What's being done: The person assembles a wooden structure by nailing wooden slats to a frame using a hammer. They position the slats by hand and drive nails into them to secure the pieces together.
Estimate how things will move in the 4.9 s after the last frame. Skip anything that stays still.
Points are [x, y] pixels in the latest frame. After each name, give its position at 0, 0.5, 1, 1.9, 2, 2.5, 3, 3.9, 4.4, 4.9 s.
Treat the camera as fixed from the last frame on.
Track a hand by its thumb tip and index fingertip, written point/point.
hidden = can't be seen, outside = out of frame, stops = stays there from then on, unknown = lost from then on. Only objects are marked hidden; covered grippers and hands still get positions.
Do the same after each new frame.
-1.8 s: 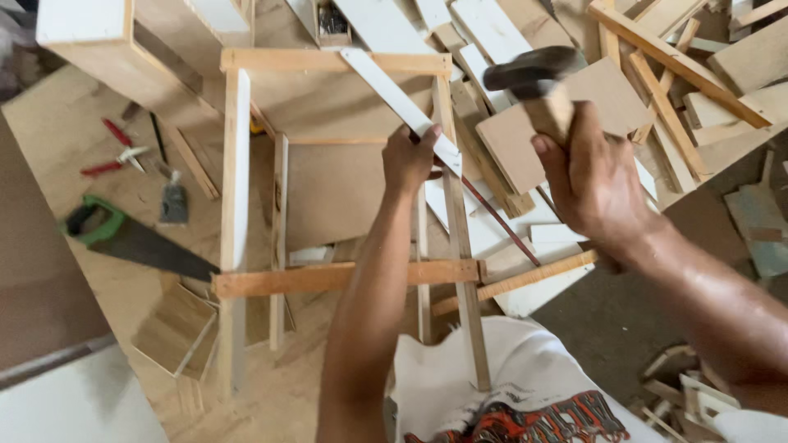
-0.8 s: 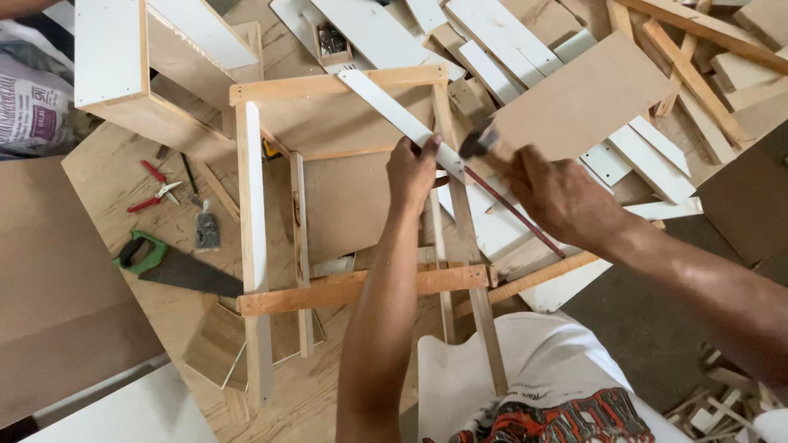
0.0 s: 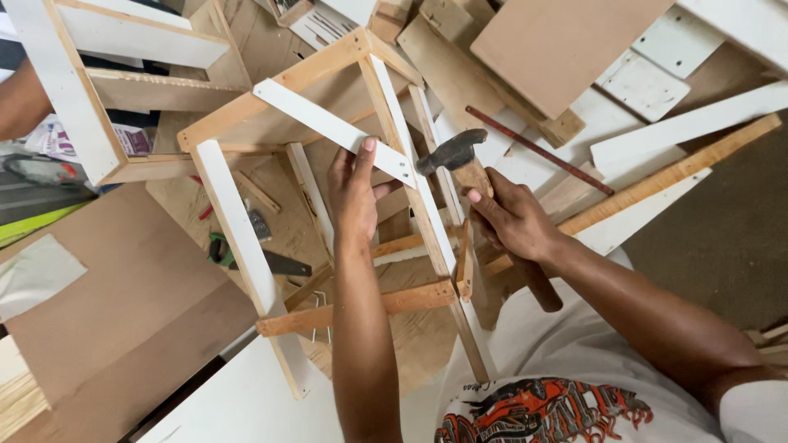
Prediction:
hammer with wooden handle: [483, 199] [464, 181] [434, 227] [504, 233] [509, 241] [521, 284] [526, 311] [596, 368] [514, 344] [381, 278]
wooden frame with white legs and slats: [332, 215] [319, 223] [294, 257] [299, 268] [304, 271] [153, 236] [153, 236] [153, 236] [153, 236] [162, 266]
left hand: [368, 141]/[378, 145] [373, 148]/[381, 149] [375, 167]/[384, 168] [375, 188]/[386, 194] [372, 195]/[378, 210] [359, 394]/[364, 380] [424, 343]/[431, 339] [424, 414]/[430, 398] [344, 428]/[325, 393] [337, 326]/[327, 279]
right hand: [471, 192]/[466, 194] [460, 201]/[466, 180] [427, 244]/[416, 201] [488, 243]/[514, 248] [492, 246]/[510, 245] [500, 285]/[518, 288] [510, 315]/[523, 301] [570, 373]/[585, 367] [457, 340]/[468, 328] [363, 289]/[347, 273]

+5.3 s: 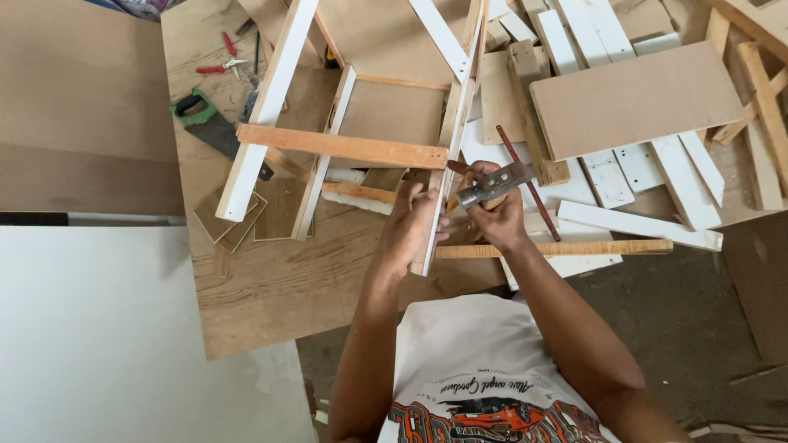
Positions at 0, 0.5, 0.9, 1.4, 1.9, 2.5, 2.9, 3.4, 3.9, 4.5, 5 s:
hammer with wooden handle: [492, 192] [490, 207] [483, 214] [487, 221] [485, 227] [504, 199] [502, 199] [506, 200] [507, 202] [509, 196] [503, 203]
wooden frame with white legs and slats: [361, 105] [377, 114] [396, 98] [417, 94] [412, 99] [411, 104] [396, 110] [381, 114] [377, 115] stops
left hand: [430, 195]/[427, 184] [421, 170]/[420, 167] [419, 158]/[426, 155] [418, 154]/[419, 153] [433, 163]/[427, 171] [446, 164]/[453, 177] [442, 166]/[452, 179] [441, 168]/[445, 191] [441, 173]/[445, 198] [450, 168]/[443, 202] [441, 172]/[442, 205]
right hand: [462, 198]/[472, 169] [466, 215]/[473, 182] [455, 209]/[466, 185] [468, 215]/[471, 188] [464, 221]/[471, 194] [480, 200]/[484, 174] [480, 202]/[475, 173] [474, 204]/[470, 176] [470, 205]/[470, 174] [470, 193]/[473, 177] [474, 194]/[472, 176]

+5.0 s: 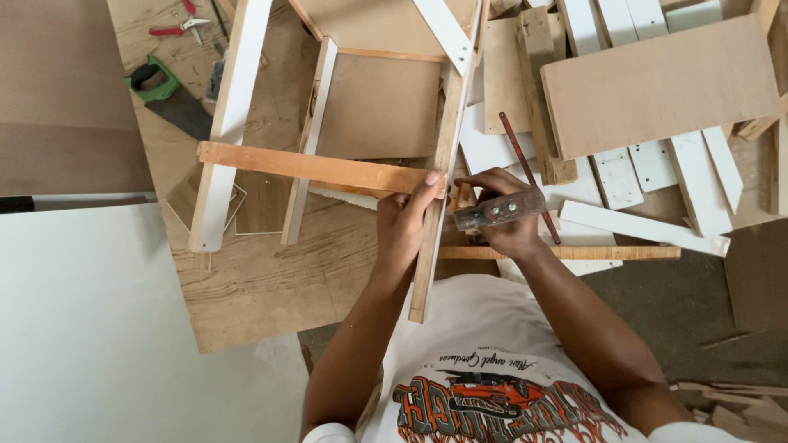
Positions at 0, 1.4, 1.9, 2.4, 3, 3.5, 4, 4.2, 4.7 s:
hammer with wooden handle: [499, 213] [511, 203] [529, 201] [532, 194] [537, 197] [538, 202] [522, 204] [529, 190] [551, 236]
wooden frame with white legs and slats: [347, 111] [369, 113] [353, 126] [333, 144] [335, 140] [341, 136] [357, 127] [354, 124] [351, 108]
left hand: [430, 177]/[430, 210] [438, 176]/[452, 188] [445, 175]/[440, 217] [446, 174]/[457, 187] [451, 173]/[458, 177] [451, 177]/[457, 179] [460, 176]/[467, 187] [455, 181]/[463, 185] [446, 167]/[452, 189]
right hand: [466, 199]/[465, 179] [461, 202]/[466, 174] [465, 207]/[473, 172] [471, 203]/[482, 170] [472, 205]/[485, 173] [473, 204]/[484, 176] [478, 194]/[485, 184] [490, 194]/[498, 165] [541, 215]/[540, 201]

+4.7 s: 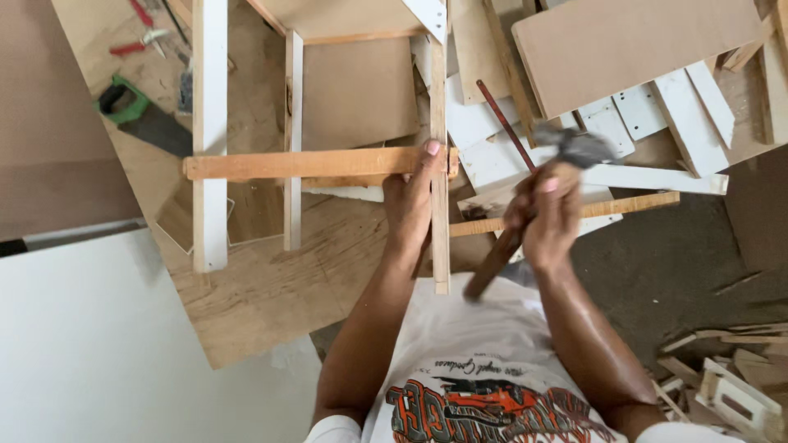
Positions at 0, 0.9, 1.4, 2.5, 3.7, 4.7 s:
hammer with wooden handle: [548, 197] [487, 212] [490, 203] [509, 161] [510, 179] [560, 302]
wooden frame with white legs and slats: [326, 98] [320, 93] [314, 101] [324, 86] [322, 142] [322, 120]
left hand: [433, 144]/[442, 166] [428, 138]/[430, 148] [417, 140]/[422, 146] [458, 201]/[434, 149] [489, 230]/[451, 193] [441, 308]/[431, 290]
right hand: [535, 177]/[531, 164] [485, 189]/[481, 200] [494, 171]/[484, 177] [484, 148]/[489, 145] [488, 183]/[487, 168] [536, 313]/[521, 303]

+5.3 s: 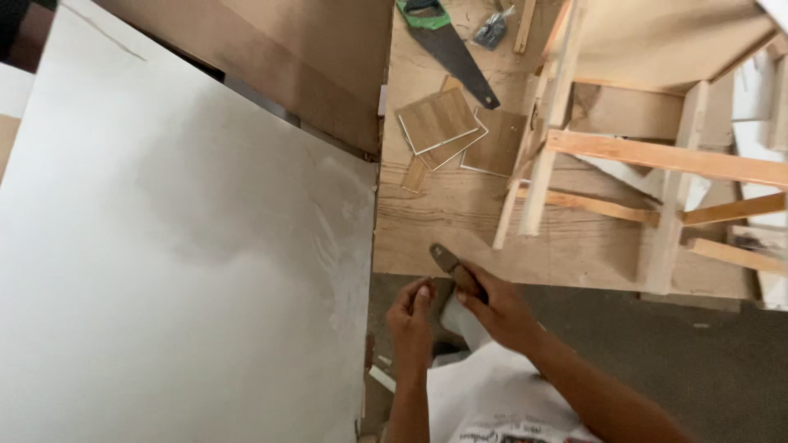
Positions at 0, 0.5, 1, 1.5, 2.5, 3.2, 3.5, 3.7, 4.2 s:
hammer with wooden handle: [465, 278] [493, 233] [482, 216] [439, 190] [439, 186] [436, 183] [430, 179] [430, 177] [425, 183]
left hand: [424, 288]/[429, 279] [432, 261]/[438, 256] [431, 171]/[434, 165] [444, 104]/[450, 94] [465, 98]/[466, 92] [457, 82]/[452, 77] [446, 83]/[452, 79] [449, 92]/[458, 87] [469, 90]/[471, 88]
right hand: [462, 292]/[461, 258] [478, 230]/[491, 194] [469, 217]/[490, 195] [425, 194]/[450, 175] [427, 183]/[456, 177] [425, 181]/[453, 175] [419, 180]/[446, 170] [419, 180]/[446, 169] [413, 184]/[441, 177]

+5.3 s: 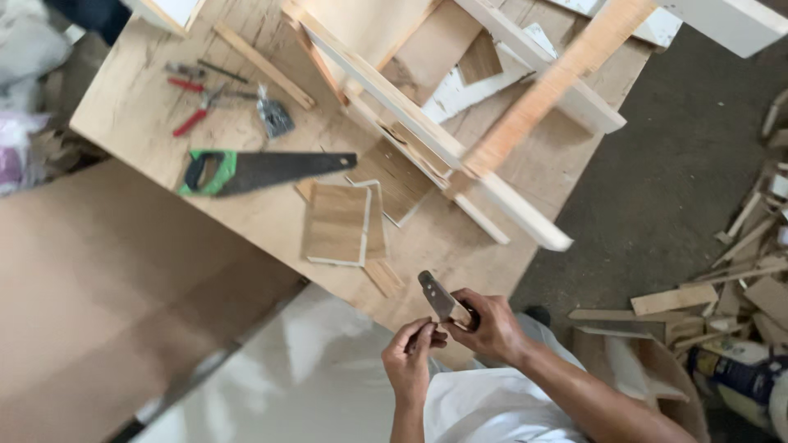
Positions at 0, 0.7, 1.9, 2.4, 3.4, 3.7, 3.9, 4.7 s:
hammer with wooden handle: [451, 308] outside outside outside outside outside outside outside
wooden frame with white legs and slats: [474, 92] [474, 92] [474, 92] [544, 8] outside outside outside outside
left hand: [428, 326]/[430, 319] outside outside outside outside outside outside outside
right hand: [446, 325]/[449, 299] outside outside outside outside outside outside outside

